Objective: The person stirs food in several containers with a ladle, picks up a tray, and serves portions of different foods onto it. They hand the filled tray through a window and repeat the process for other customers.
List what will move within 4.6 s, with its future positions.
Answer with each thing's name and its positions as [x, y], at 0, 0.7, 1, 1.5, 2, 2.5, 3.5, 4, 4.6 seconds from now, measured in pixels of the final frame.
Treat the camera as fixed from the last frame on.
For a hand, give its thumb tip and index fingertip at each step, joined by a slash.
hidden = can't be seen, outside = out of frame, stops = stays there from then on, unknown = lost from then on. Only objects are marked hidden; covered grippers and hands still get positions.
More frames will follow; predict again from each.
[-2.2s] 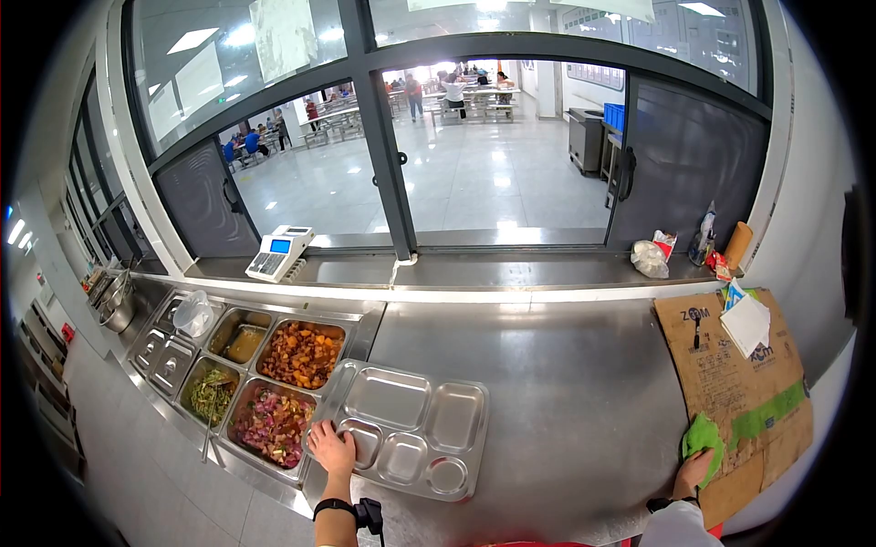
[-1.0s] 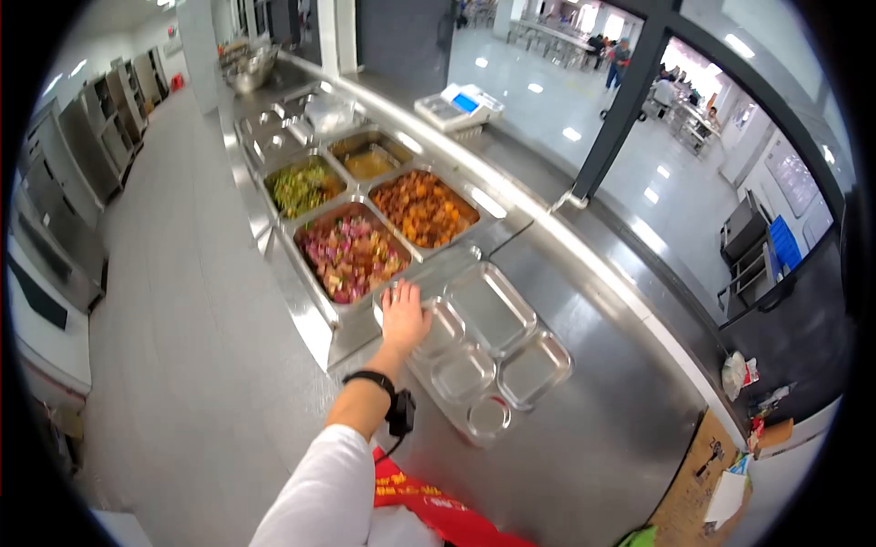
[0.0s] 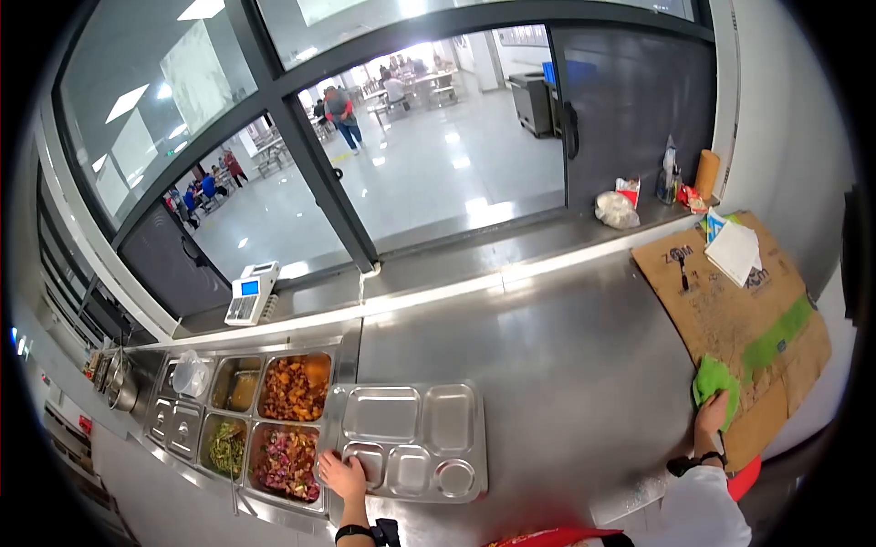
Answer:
left hand: [350, 461]/[332, 453] [348, 456]/[348, 461] stops

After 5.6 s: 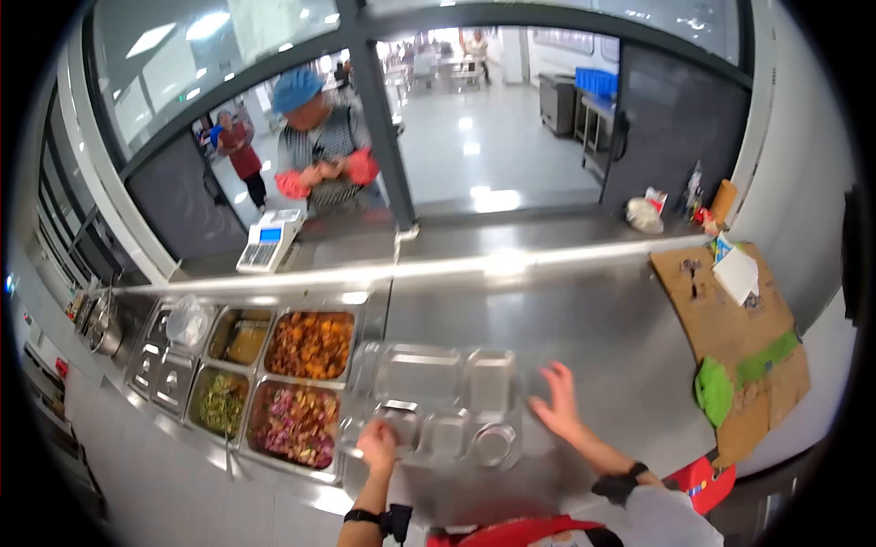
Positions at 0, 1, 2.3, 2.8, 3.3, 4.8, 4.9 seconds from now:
steel compartment tray: [433, 406] [447, 400] [231, 405] [174, 494] [233, 484] [265, 459] [263, 461]
long steel ladle: [226, 428] [226, 428] [226, 428] [226, 428] [268, 425] [280, 459] [275, 456]
left hand: [381, 428]/[385, 428] [359, 467]/[359, 439] [177, 460]/[186, 458] [154, 533]/[162, 532] [181, 511]/[192, 511] [212, 488]/[216, 485] [210, 487]/[214, 483]
right hand: [536, 401]/[544, 372] [404, 465]/[398, 452] [300, 454]/[298, 447] [225, 464]/[220, 442] [278, 487]/[273, 468] [287, 510]/[286, 492] [284, 512]/[276, 490]

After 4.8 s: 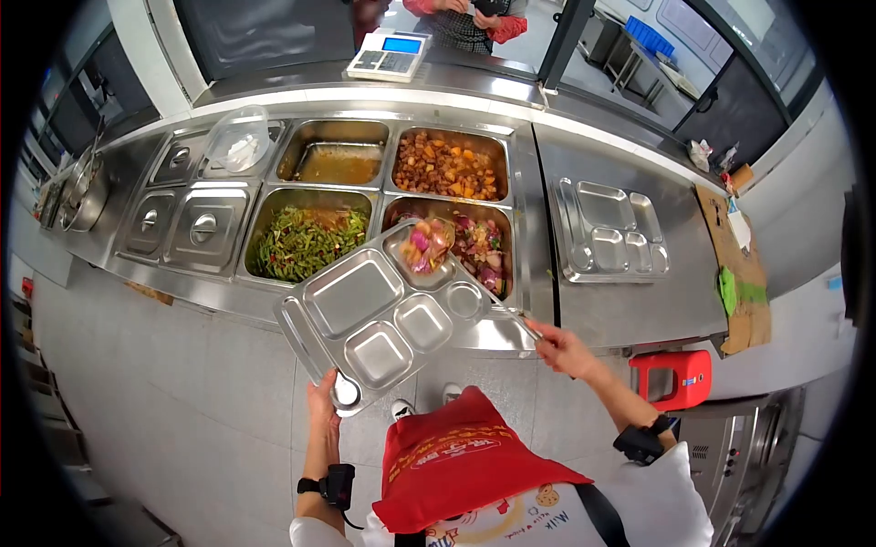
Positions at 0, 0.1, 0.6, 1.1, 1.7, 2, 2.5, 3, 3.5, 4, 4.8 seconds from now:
steel compartment tray: [381, 312] [379, 313] [378, 307] [377, 270] [377, 250] [376, 237] [382, 204] [386, 183] [354, 237] [280, 358] [255, 347]
long steel ladle: [482, 289] [481, 285] [505, 262] [512, 167] [499, 172] [496, 187] [517, 181] [485, 204] [456, 187] [337, 234] [350, 269]
left hand: [332, 372]/[328, 366] [330, 371]/[327, 364] [326, 367]/[326, 358] [314, 337]/[321, 335] [321, 309]/[321, 306] [318, 290]/[319, 286] [330, 246]/[334, 245] [343, 220]/[348, 221] [305, 294]/[312, 293] [254, 435]/[260, 430] [229, 414]/[240, 411]
right hand: [539, 346]/[527, 323] [538, 349]/[528, 321] [550, 323]/[542, 300] [544, 195]/[535, 178] [532, 194]/[524, 188] [518, 198]/[511, 195] [547, 209]/[538, 199] [525, 257]/[518, 235] [511, 232]/[497, 214] [373, 249]/[360, 238] [357, 284]/[357, 270]

